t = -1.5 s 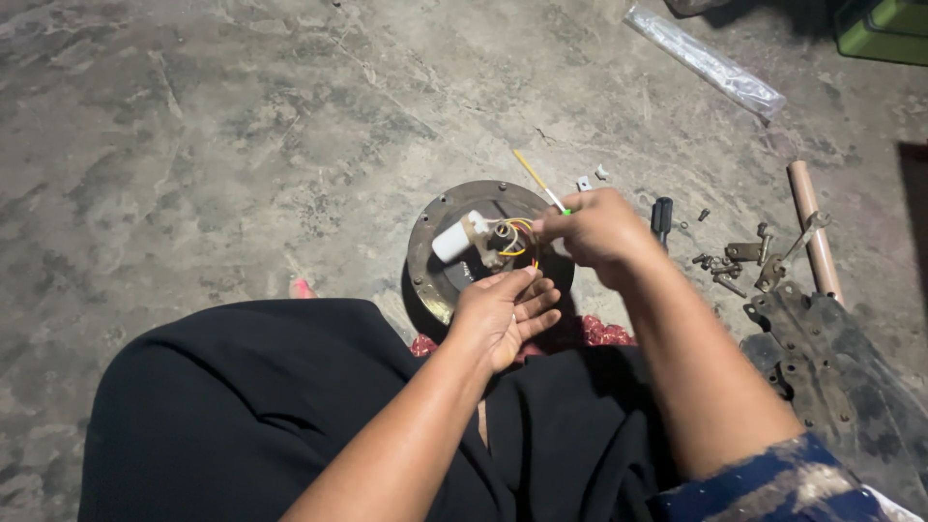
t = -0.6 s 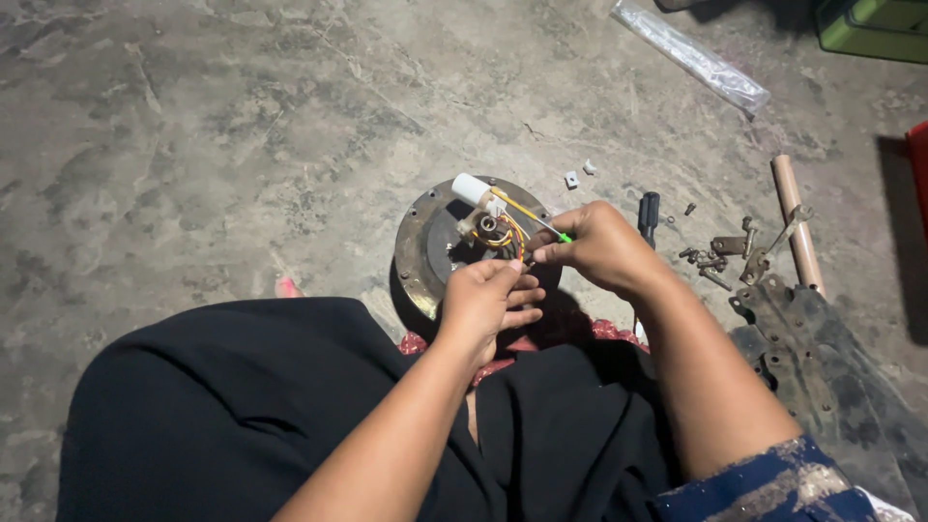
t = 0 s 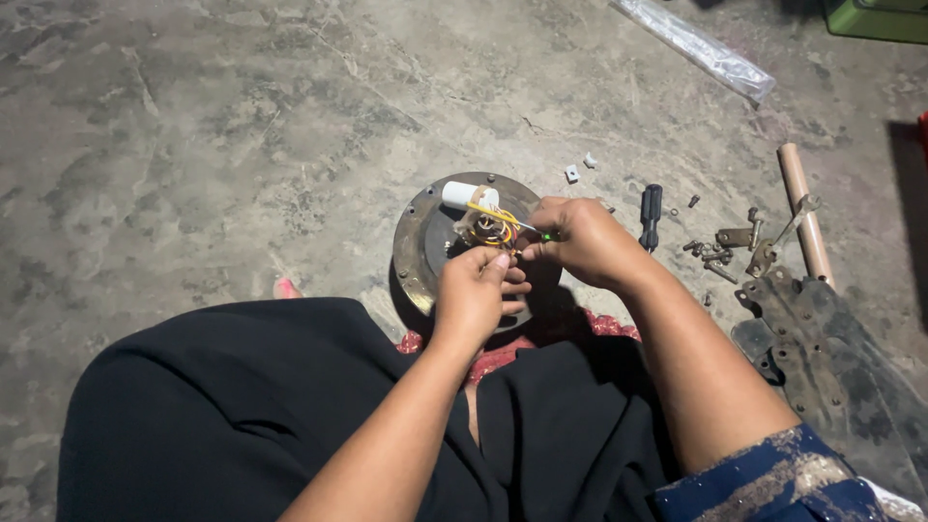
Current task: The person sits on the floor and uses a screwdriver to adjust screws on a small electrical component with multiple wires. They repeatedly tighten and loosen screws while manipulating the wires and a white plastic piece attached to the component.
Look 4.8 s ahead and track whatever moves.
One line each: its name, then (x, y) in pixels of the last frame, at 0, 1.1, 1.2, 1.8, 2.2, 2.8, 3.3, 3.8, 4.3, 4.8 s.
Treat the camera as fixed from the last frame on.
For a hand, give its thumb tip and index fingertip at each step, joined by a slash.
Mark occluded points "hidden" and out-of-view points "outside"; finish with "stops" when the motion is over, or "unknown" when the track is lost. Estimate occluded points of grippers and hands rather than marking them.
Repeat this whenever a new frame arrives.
green-handled screwdriver with yellow shaft: (526, 226) (510, 230) (510, 230) (513, 230) (509, 237) (517, 231) (518, 227) (517, 238) (525, 242) (516, 248)
left hand: (504, 257)/(516, 262) (501, 250)/(508, 262) (500, 252)/(507, 266) (487, 242)/(489, 270) (507, 255)/(505, 249) (477, 241)/(488, 278) (504, 248)/(504, 252) (496, 253)/(496, 267) (435, 221)/(437, 217) (455, 244)/(465, 240)
right hand: (528, 258)/(521, 237) (524, 255)/(515, 237) (525, 255)/(512, 234) (525, 257)/(509, 238) (519, 263)/(511, 240) (520, 264)/(516, 238) (517, 264)/(509, 238) (514, 270)/(501, 248) (519, 270)/(511, 248) (515, 279)/(507, 259)

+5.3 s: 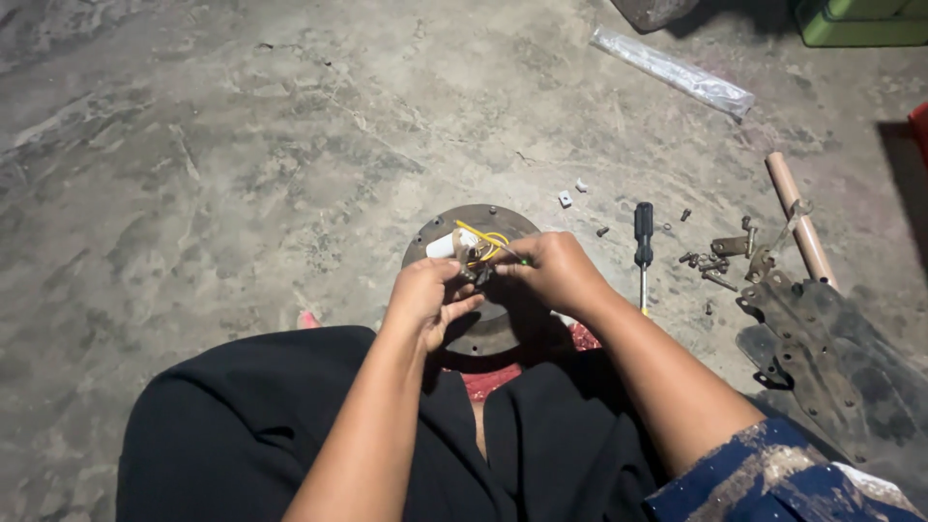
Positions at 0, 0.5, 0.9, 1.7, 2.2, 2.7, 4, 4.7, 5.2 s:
green-handled screwdriver with yellow shaft: (508, 251) (506, 245) (510, 251) (512, 228) (512, 217) (508, 221) (505, 224) (511, 226) (523, 221)
wired terminal block with white capacitor: (464, 255) (467, 258) (472, 262) (464, 240) (472, 241) (472, 240) (472, 236) (476, 231) (480, 232)
left hand: (454, 266)/(461, 265) (454, 263)/(467, 264) (449, 266)/(456, 265) (450, 223)/(444, 221) (456, 215)/(463, 233) (455, 214)/(458, 235) (463, 215)/(469, 231) (468, 214)/(472, 229) (476, 213)/(477, 230)
right hand: (502, 274)/(495, 256) (508, 271)/(501, 254) (509, 274)/(502, 256) (500, 249)/(496, 237) (497, 231)/(493, 223) (497, 235)/(496, 227) (494, 238)/(491, 227) (495, 244)/(489, 229) (500, 234)/(494, 232)

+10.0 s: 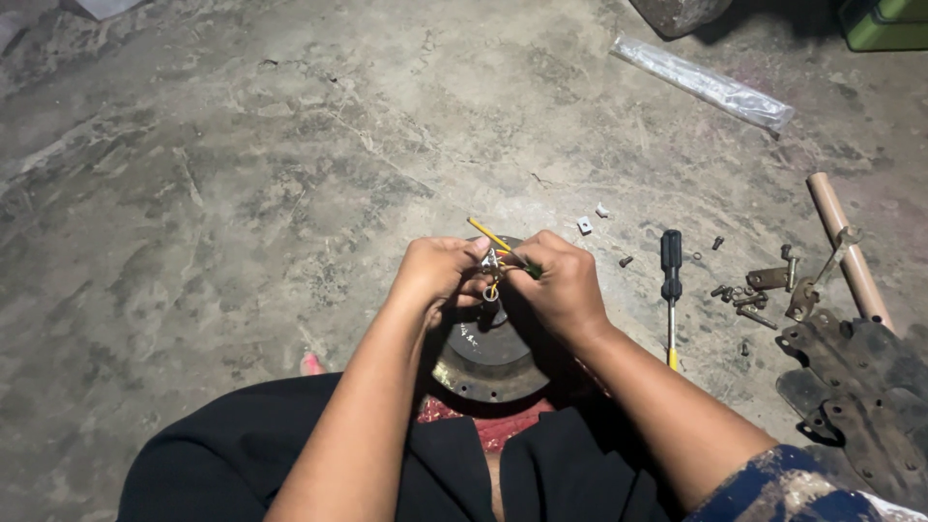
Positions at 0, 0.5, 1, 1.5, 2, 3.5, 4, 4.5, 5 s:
green-handled screwdriver with yellow shaft: (518, 257) (517, 256) (531, 250) (543, 251) (548, 251) (527, 248) (536, 253) stops
left hand: (484, 242)/(487, 259) (488, 246)/(495, 258) (484, 270)/(490, 253) (485, 270)/(492, 248) (485, 268)/(491, 246) (489, 271)/(494, 255) (487, 263)/(493, 243) (486, 262)/(494, 241) (482, 258)/(489, 235)

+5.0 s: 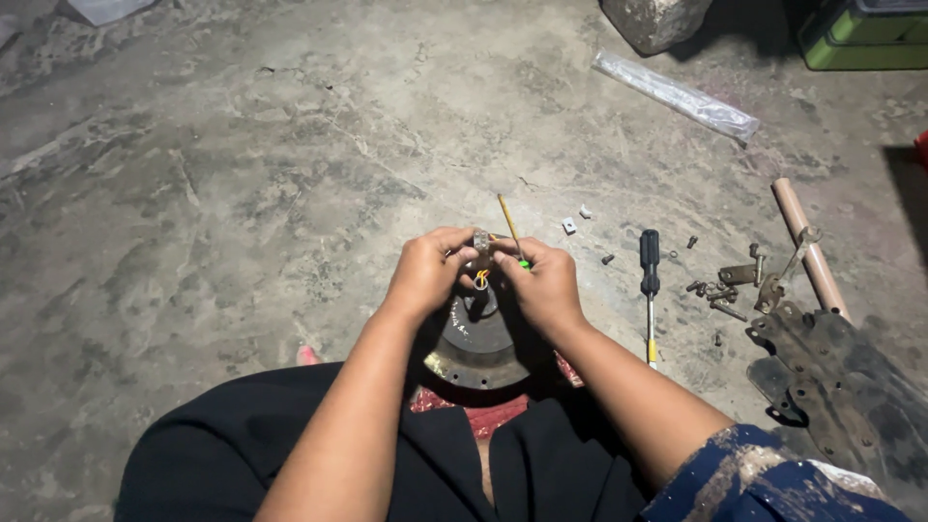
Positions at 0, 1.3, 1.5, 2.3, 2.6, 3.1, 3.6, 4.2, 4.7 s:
green-handled screwdriver with yellow shaft: (519, 249) (532, 242) (533, 243) (535, 240) (532, 239) (533, 238) (537, 236) (538, 236) (524, 248)
left hand: (474, 250)/(481, 230) (474, 253)/(478, 233) (473, 253)/(479, 234) (490, 263)/(492, 242) (494, 257)/(490, 243) (477, 245)/(480, 236) (487, 258)/(490, 251) (480, 257)/(483, 260) (479, 260)/(477, 273)

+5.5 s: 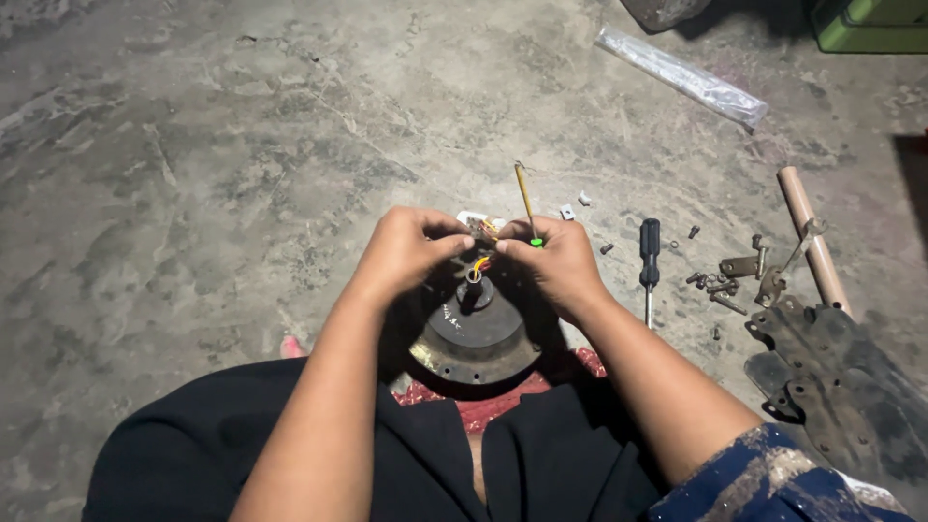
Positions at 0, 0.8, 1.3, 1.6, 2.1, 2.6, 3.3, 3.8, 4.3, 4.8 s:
left hand: (464, 245)/(459, 234) (483, 247)/(482, 230) (481, 249)/(485, 234) (479, 253)/(480, 240) (474, 246)/(475, 238) (479, 240)/(484, 232) (486, 243)/(484, 225) (474, 241)/(476, 218) (473, 244)/(473, 224) (481, 247)/(480, 238)

